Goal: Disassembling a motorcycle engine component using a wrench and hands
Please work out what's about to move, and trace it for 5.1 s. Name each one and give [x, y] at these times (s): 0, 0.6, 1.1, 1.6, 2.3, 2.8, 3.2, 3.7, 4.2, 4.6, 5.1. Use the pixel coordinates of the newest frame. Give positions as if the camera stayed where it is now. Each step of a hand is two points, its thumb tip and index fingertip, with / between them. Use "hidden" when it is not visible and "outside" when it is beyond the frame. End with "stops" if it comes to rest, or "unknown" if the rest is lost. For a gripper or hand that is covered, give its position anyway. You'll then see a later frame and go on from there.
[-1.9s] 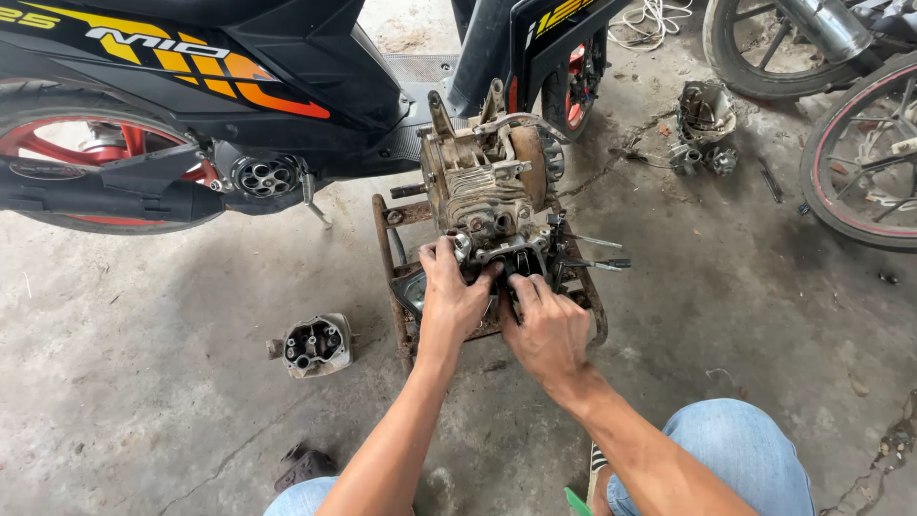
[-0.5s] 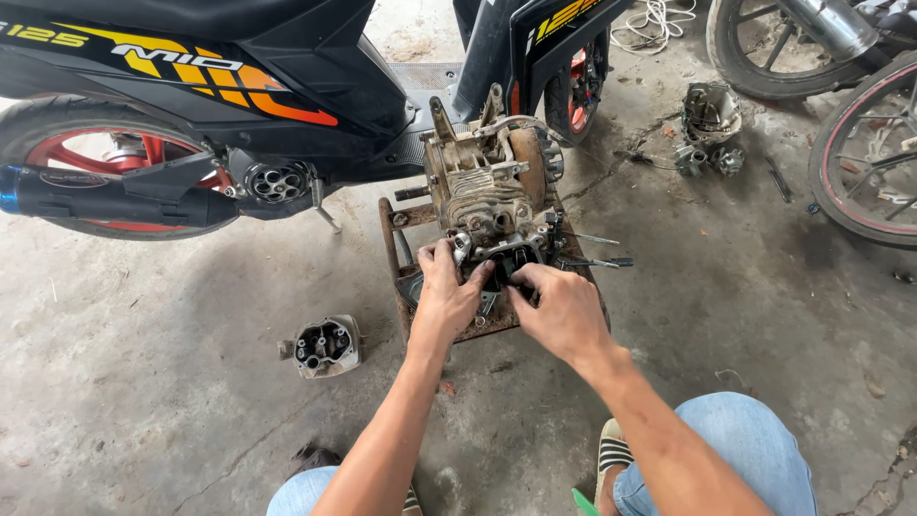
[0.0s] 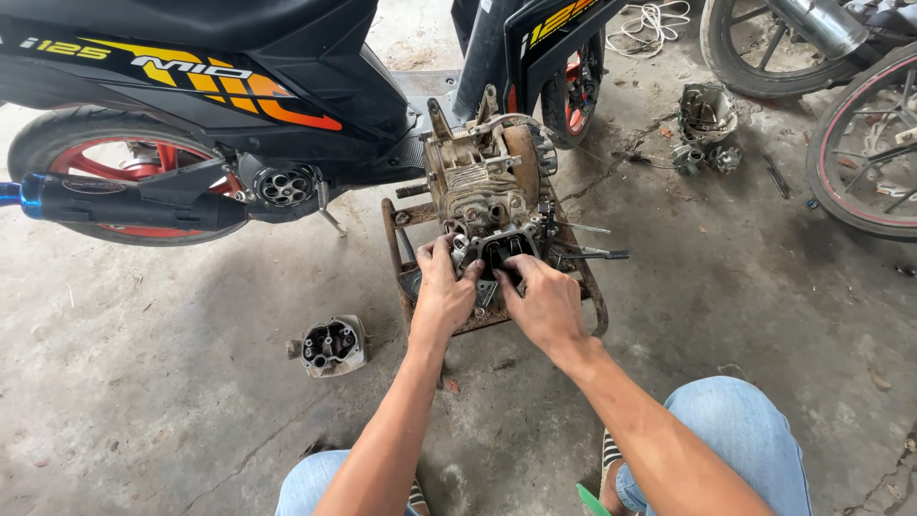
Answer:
offset ring wrench: [438, 291] [426, 306] [443, 307] stops
silver combination wrench: hidden hidden [508, 322] [551, 311] [567, 311] [559, 300] [560, 297] [532, 316] [554, 229] [521, 264] [555, 259]
left hand: [479, 260]/[458, 237] [453, 286]/[455, 288] [486, 298]/[487, 286] stops
right hand: [498, 275]/[504, 266] [484, 322]/[479, 297] [497, 321]/[484, 311] [535, 298]/[513, 293] [524, 301]/[520, 272] [516, 284]/[508, 286] [512, 282]/[507, 289] [507, 288]/[504, 309] [621, 243]/[625, 235] [558, 302]/[528, 254] [555, 263]/[540, 261]

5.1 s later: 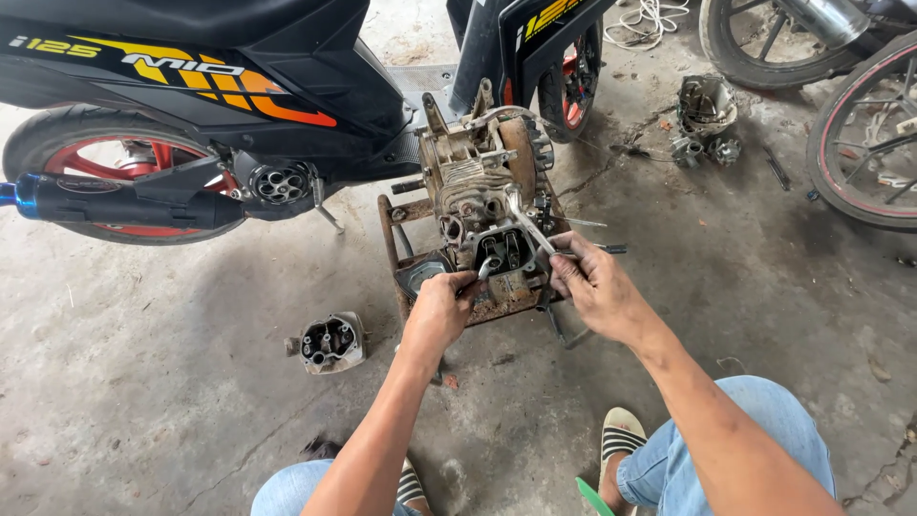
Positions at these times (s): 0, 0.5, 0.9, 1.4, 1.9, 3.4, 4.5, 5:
silver combination wrench: [552, 254] [571, 277] [571, 275] [560, 289] [520, 311] [560, 286] [567, 289] [570, 289]
left hand: [482, 292]/[485, 281] [482, 291]/[484, 283] [485, 289]/[485, 281] [484, 288]/[486, 281] [484, 288]/[486, 281] [482, 288]/[485, 282] [472, 283]/[455, 267] [473, 287]/[458, 214]
right hand: [552, 258]/[538, 255] [551, 272]/[559, 280] [548, 273]/[559, 277] [533, 282]/[547, 305] [509, 296]/[506, 333] [526, 279]/[540, 296] [528, 281]/[550, 303] [530, 283]/[542, 289]

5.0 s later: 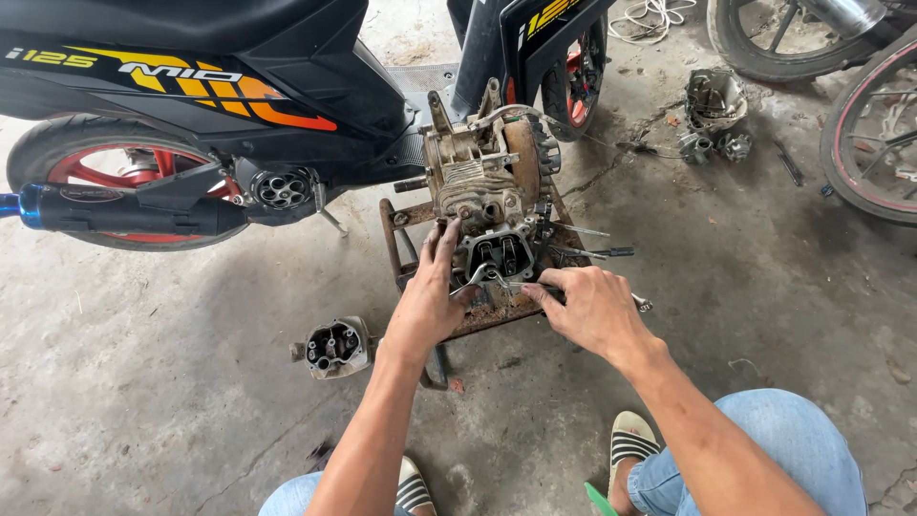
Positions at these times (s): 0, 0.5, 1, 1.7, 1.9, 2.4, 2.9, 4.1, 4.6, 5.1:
silver combination wrench: [573, 294] [572, 289] [576, 286] [569, 281] [570, 283] [570, 286] [566, 291] [524, 324] [514, 329] [523, 321]
left hand: [474, 293]/[457, 219] [478, 294]/[448, 220] [484, 297]/[454, 225] [485, 294]/[454, 227] [498, 274]/[450, 231] [504, 280]/[459, 250] [501, 279]/[456, 247] [473, 293]/[455, 232] [475, 292]/[455, 236] [479, 284]/[454, 236]
right hand: [532, 288]/[545, 294] [528, 283]/[551, 293] [536, 282]/[551, 293] [528, 287]/[572, 296] [528, 285]/[579, 295] [548, 289]/[595, 305] [537, 290]/[580, 313] [528, 337]/[531, 364] [516, 334]/[520, 369] [524, 323]/[524, 357]

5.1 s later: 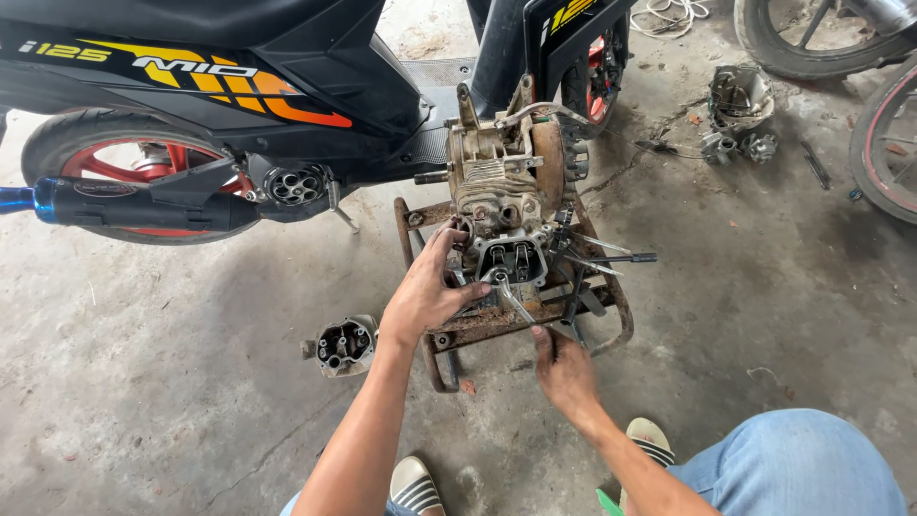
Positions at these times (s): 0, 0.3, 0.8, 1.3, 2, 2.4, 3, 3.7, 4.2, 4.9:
offset ring wrench: [436, 300] [434, 295] [438, 304] [440, 303] [444, 310] [446, 310] [447, 310] [447, 310] [439, 314] [393, 321]
silver combination wrench: [536, 327] [525, 327] [524, 329] [526, 327] [525, 331] [523, 333] [521, 335] [519, 332] [700, 271] [643, 186]
left hand: [494, 290]/[467, 238] [493, 289]/[465, 240] [512, 302]/[465, 225] [470, 303]/[452, 220] [469, 301]/[456, 211] [474, 304]/[452, 211] [478, 302]/[458, 214] [478, 302]/[458, 211] [466, 309]/[437, 244] [400, 318]/[400, 323]
right hand: [537, 329]/[536, 364] [530, 327]/[522, 368] [529, 327]/[531, 370] [528, 325]/[527, 367] [527, 334]/[526, 367] [524, 335]/[528, 370] [522, 336]/[525, 370] [518, 334]/[523, 368] [676, 261]/[654, 311] [618, 170]/[617, 189]

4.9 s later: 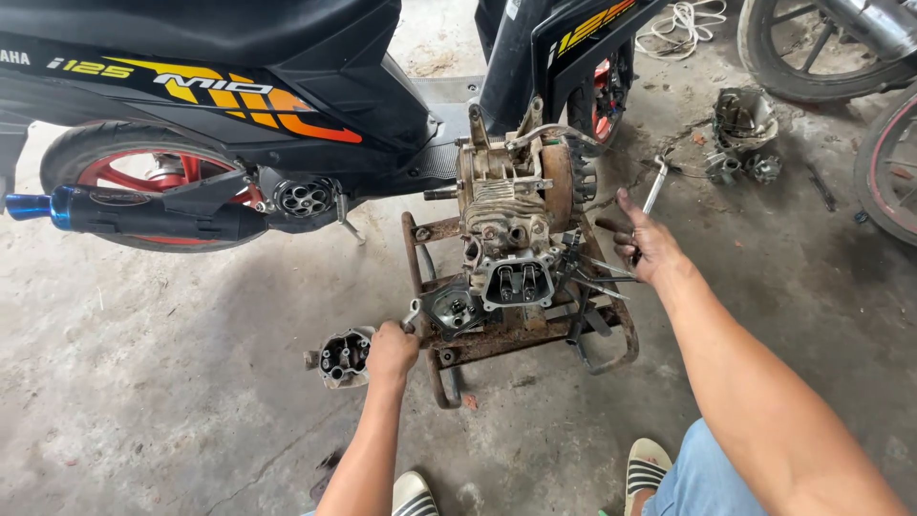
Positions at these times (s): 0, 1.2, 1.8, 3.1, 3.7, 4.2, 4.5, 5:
offset ring wrench: [397, 337] [392, 316] [456, 311] [453, 308] [454, 309] [451, 314] stops
silver combination wrench: [646, 209] [687, 254] [581, 333] [565, 341] [561, 341] [556, 341] [554, 343] [548, 344]
left hand: [404, 334]/[404, 339] [433, 290]/[425, 284] [511, 290]/[483, 252] [521, 304]/[489, 231] [527, 306]/[485, 235] [523, 305]/[489, 260] stops
right hand: [622, 194]/[620, 211] [688, 251]/[670, 257] [573, 330]/[585, 351] [550, 328]/[572, 367] [546, 328]/[571, 370] [546, 328]/[570, 372] [541, 330]/[566, 371] [534, 329]/[560, 368]

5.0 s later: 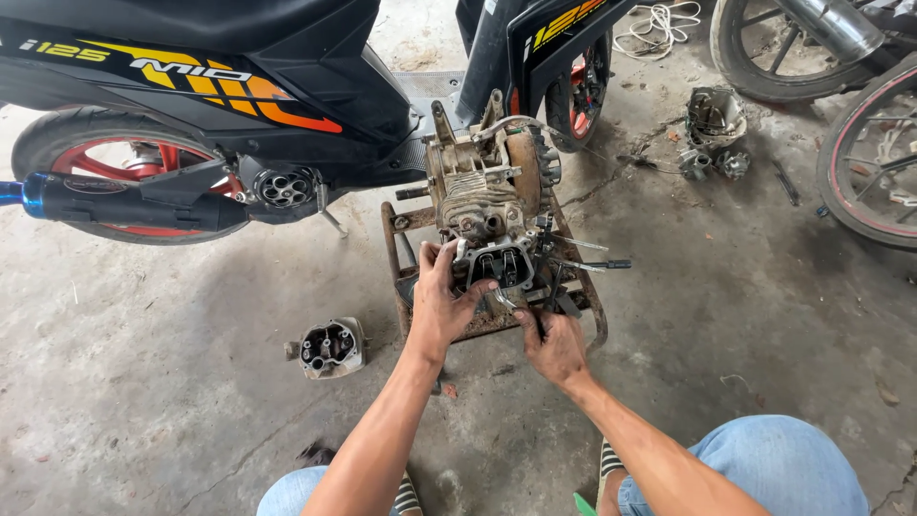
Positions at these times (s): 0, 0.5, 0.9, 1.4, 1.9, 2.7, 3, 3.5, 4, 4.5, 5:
offset ring wrench: [437, 292] [442, 297] [445, 266] [525, 297] [732, 207] [596, 285] hidden hidden hidden hidden hidden
silver combination wrench: [529, 320] [530, 325] [577, 298] [551, 298] [741, 211] [605, 279] hidden hidden hidden hidden hidden
left hand: [501, 282]/[470, 241] [505, 290]/[470, 249] [445, 237]/[450, 229] [518, 269]/[515, 258] [468, 270]/[449, 231] [504, 295]/[482, 244] [502, 303]/[486, 245] [502, 296]/[484, 247] [509, 295]/[485, 245] stops
right hand: [516, 306]/[540, 343] [524, 304]/[549, 344] [562, 286]/[533, 310] [537, 281]/[521, 324] [746, 183]/[719, 207] [569, 270]/[565, 264] [534, 304]/[540, 288] [585, 266]/[580, 262] [557, 234]/[558, 225] [564, 220]/[560, 217] [552, 162]/[550, 141]

